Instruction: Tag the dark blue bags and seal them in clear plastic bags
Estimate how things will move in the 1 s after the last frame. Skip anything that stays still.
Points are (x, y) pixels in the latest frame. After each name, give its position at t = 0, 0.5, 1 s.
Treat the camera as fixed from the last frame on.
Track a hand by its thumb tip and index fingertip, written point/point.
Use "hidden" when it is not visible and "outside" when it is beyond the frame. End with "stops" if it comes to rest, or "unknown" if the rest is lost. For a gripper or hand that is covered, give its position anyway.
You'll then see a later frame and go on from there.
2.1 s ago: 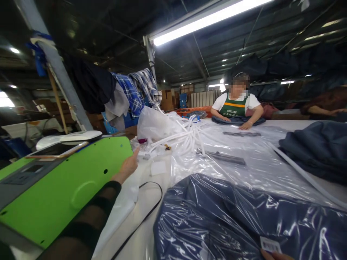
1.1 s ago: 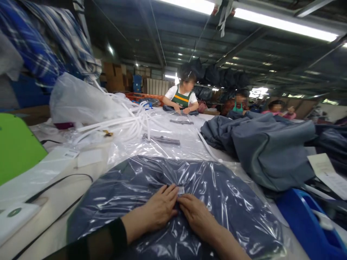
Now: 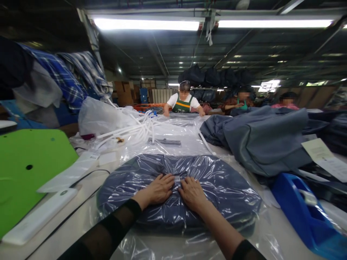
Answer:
dark blue bag in clear plastic wrap: (178, 189) (178, 189) (158, 188)
left hand: (171, 192)/(175, 183) (171, 191)/(175, 184) (164, 223)/(182, 214)
right hand: (180, 188)/(181, 185) (184, 191)/(183, 189) (254, 244)/(257, 223)

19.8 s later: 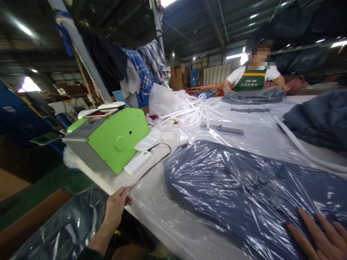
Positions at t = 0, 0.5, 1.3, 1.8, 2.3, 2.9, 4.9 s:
dark blue bag in clear plastic wrap: (255, 191) (264, 206) (236, 191) (237, 192) (240, 193) (243, 196) (243, 195)
left hand: (128, 189)/(131, 189) (155, 209)/(169, 200) (252, 258)/(280, 247) (254, 259)/(279, 246) (253, 258)/(279, 246) (252, 250)/(276, 238) unknown

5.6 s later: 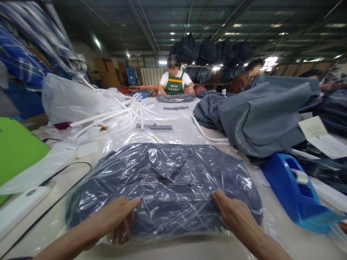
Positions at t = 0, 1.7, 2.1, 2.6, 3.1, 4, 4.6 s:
dark blue bag in clear plastic wrap: (165, 189) (170, 179) (171, 181) (173, 179) (177, 176) (174, 177) (176, 174)
left hand: (144, 199)/(130, 230) (207, 214)/(215, 200) (206, 212)/(214, 200) (206, 214)/(216, 196) (210, 214)/(217, 193) (210, 208)/(214, 190) (206, 208)/(213, 192)

